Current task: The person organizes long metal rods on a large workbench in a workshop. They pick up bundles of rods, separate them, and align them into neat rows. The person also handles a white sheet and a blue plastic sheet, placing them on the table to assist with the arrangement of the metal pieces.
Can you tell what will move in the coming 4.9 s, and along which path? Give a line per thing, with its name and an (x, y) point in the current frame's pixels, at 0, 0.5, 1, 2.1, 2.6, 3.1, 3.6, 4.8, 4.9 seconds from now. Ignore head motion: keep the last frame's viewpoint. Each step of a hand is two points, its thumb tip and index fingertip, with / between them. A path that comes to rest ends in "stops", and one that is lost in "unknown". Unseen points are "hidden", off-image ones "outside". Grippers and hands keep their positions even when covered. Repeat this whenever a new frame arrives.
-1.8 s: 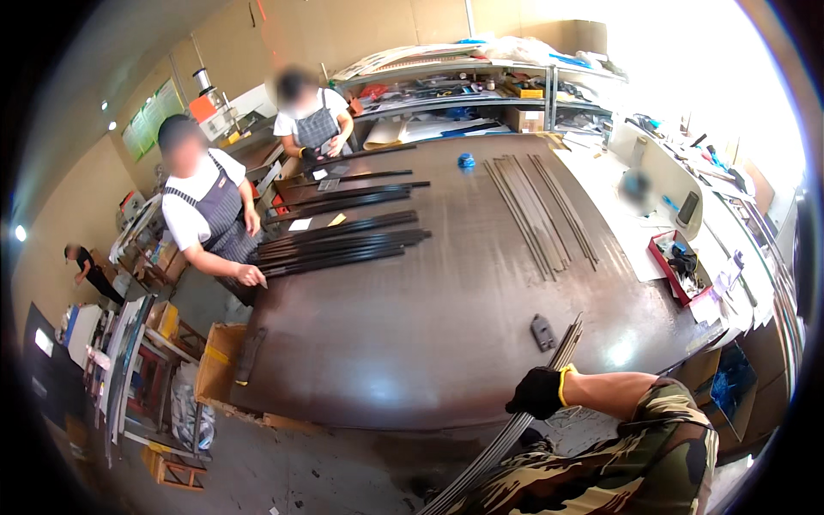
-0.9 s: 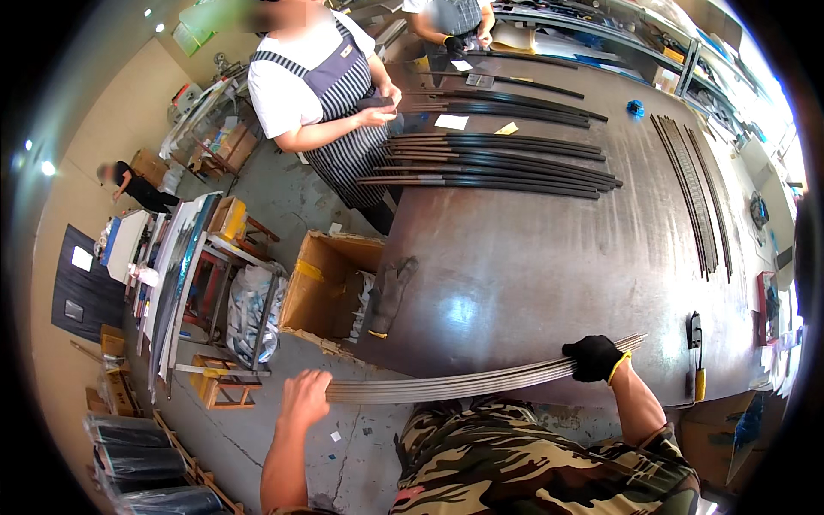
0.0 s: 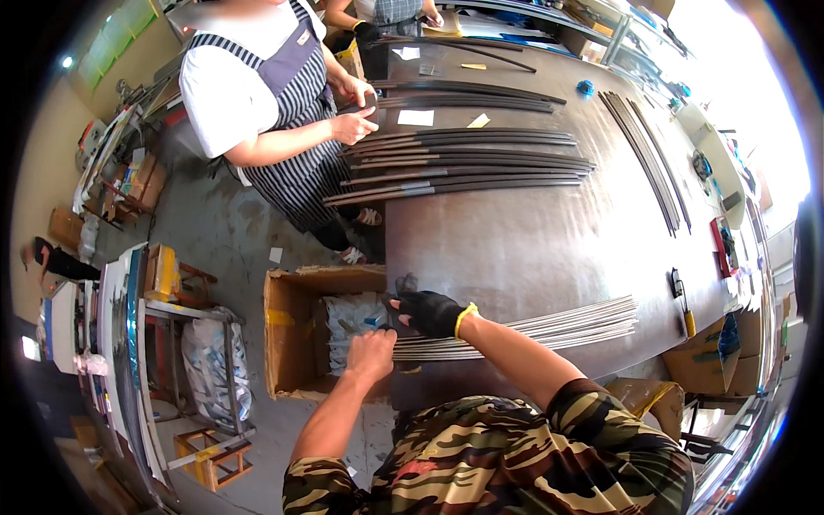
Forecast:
bundle of thin metal rods: (496, 339) (488, 328) (500, 319) (493, 308) (498, 303) (490, 314) stops
left hand: (384, 351)/(388, 343) (366, 329)/(371, 322) (421, 326)/(396, 290) (411, 299)/(382, 273) (406, 303)/(389, 273) (393, 302)/(384, 282) (380, 297)/(371, 282) (364, 281)/(357, 276) (366, 279)/(360, 274)
right hand: (405, 324)/(396, 303) (490, 346)/(486, 300) (486, 344)/(492, 293) (469, 310)/(491, 271) (471, 319)/(489, 282) (478, 324)/(494, 289) (488, 310)/(497, 282) (511, 278)/(513, 275) (515, 283)/(520, 279)

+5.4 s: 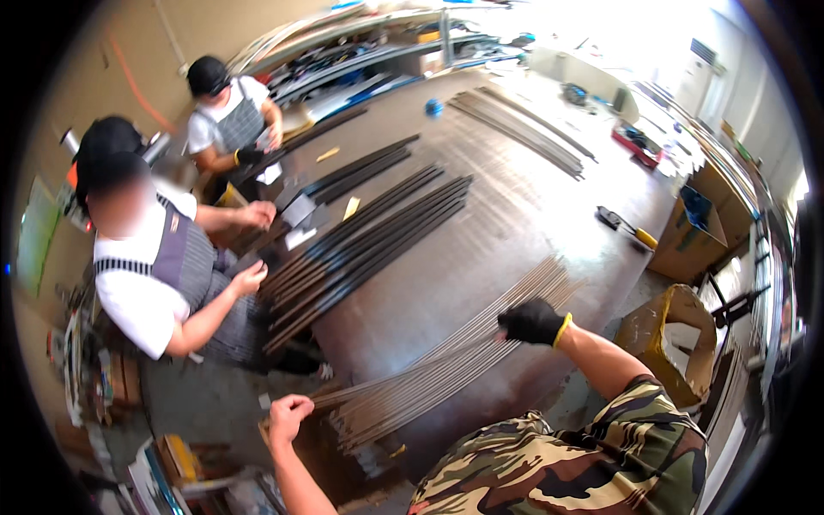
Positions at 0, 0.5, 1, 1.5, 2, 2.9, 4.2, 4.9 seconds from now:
bundle of thin metal rods: (453, 360) (453, 360) (453, 360) (465, 378) (447, 383) (454, 365) (454, 364) (462, 355)
single thin metal rod: (418, 364) (523, 245) (530, 157) (514, 148) (521, 147) stops
left hand: (311, 405)/(310, 404) (422, 351)/(404, 330) (493, 360)/(476, 350) (503, 334)/(468, 332) (426, 364)/(387, 365) (425, 375)/(385, 365) (410, 374)/(377, 365) (326, 398)/(305, 399)
right hand: (499, 339)/(507, 326) (574, 313)/(578, 327) (554, 199)/(554, 198) (539, 170)/(534, 165) (501, 277)/(488, 251) (453, 365)/(446, 325) (472, 374)/(468, 334) (549, 260)/(556, 247)

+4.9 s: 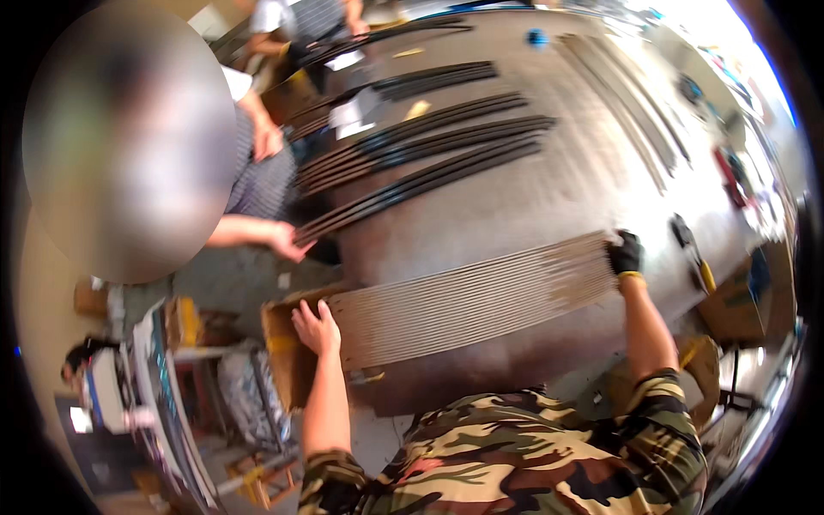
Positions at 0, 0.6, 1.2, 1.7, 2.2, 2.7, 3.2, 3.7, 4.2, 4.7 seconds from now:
bundle of thin metal rods: (476, 303) (471, 308) (467, 310) (472, 310) (483, 310) (466, 313) (459, 309) (480, 308) (478, 304) (475, 303)
left hand: (325, 305)/(305, 300) (325, 298)/(338, 303) (325, 298)/(336, 303) (317, 298)/(329, 299) (310, 299)/(324, 301) (325, 299)/(334, 300) (319, 330)/(336, 332) (310, 334)/(329, 336) (300, 327)/(313, 329) (297, 307)/(309, 308)
right hand: (600, 241)/(612, 229) (599, 232)/(611, 230) (601, 230)/(612, 228) (623, 233)/(623, 239) (608, 239)/(611, 242) (604, 236)/(605, 231) (629, 278)/(632, 262) (621, 258)/(622, 264) (616, 250)/(616, 255) (609, 229)/(607, 234)

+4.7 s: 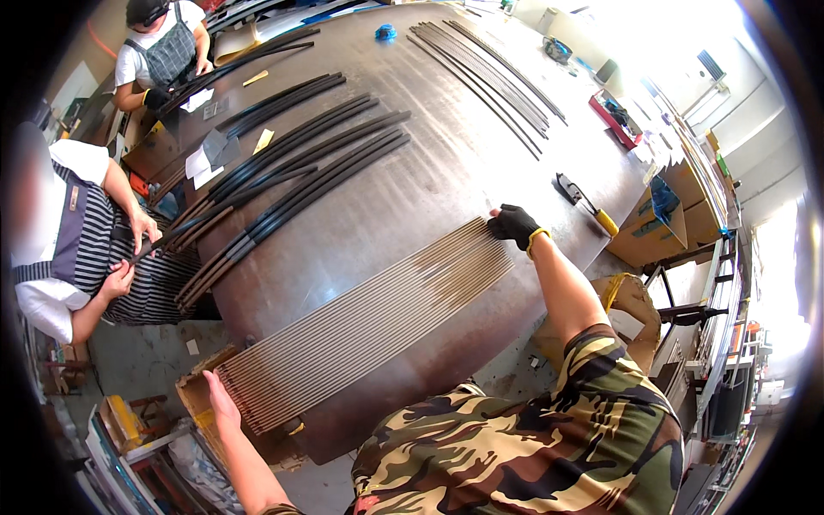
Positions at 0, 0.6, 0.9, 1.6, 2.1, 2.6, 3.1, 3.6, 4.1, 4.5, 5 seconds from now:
left hand: (204, 372)/(217, 369) (202, 378)/(217, 376) (217, 396)/(231, 389) (223, 391)/(247, 385) (212, 385)/(238, 375) (199, 364)/(218, 360) (203, 367)/(220, 362) (203, 365)/(222, 361) (206, 370)/(225, 364) (200, 383)/(215, 375) (207, 389)/(221, 386)
right hand: (493, 210)/(492, 215) (507, 213)/(510, 222) (511, 240)/(512, 247) (508, 232)/(510, 235) (507, 212)/(507, 214) (488, 197)/(488, 202) (477, 202)/(480, 207) (505, 220)/(506, 218) (504, 221)/(503, 219) (516, 216)/(517, 222) (507, 235)/(505, 240)

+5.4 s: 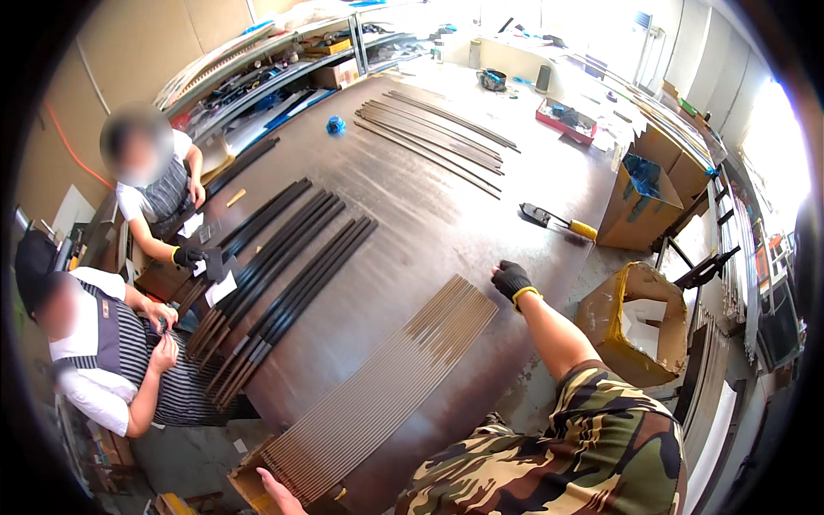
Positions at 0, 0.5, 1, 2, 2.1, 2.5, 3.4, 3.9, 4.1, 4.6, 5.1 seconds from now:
bundle of thin metal rods: (382, 390) (366, 392) stops
left hand: (261, 464)/(263, 464) (369, 461)/(347, 447) (375, 452)/(355, 434) outside outside outside outside outside outside unknown
right hand: (496, 271)/(499, 275) (507, 306)/(508, 306) (507, 303)/(506, 307) outside outside outside outside outside outside outside unknown

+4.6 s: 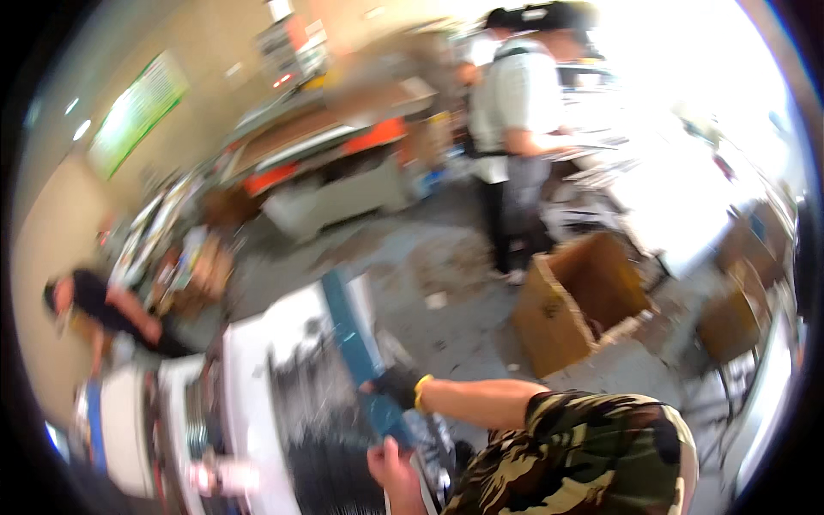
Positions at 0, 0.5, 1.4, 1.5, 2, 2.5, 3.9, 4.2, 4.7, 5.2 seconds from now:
long strip with blue plastic film: (364, 360) (504, 405) (732, 338) (735, 328) (741, 268) (730, 177) (686, 165) (691, 166) (671, 156) (672, 142)
long gray strip: hidden hidden hidden hidden hidden hidden (673, 170) (676, 166) (683, 175) (696, 173)
left hand: (387, 444)/(388, 442) (427, 392)/(479, 350) (721, 332)/(720, 338) (724, 323)/(725, 330) (733, 264)/(737, 272) (713, 163)/(726, 170) (696, 195)/(692, 197) (699, 194)/(692, 194) (702, 199)/(698, 201) (715, 192)/(710, 194)
right hand: (362, 392)/(366, 391) (533, 447)/(512, 425) (708, 439)/(698, 427) (710, 433)/(705, 422) (730, 371)/(733, 364) (746, 231)/(740, 231) (711, 196)/(707, 202) (696, 179)/(693, 193) (675, 170)/(674, 172) (684, 166)/(682, 176)

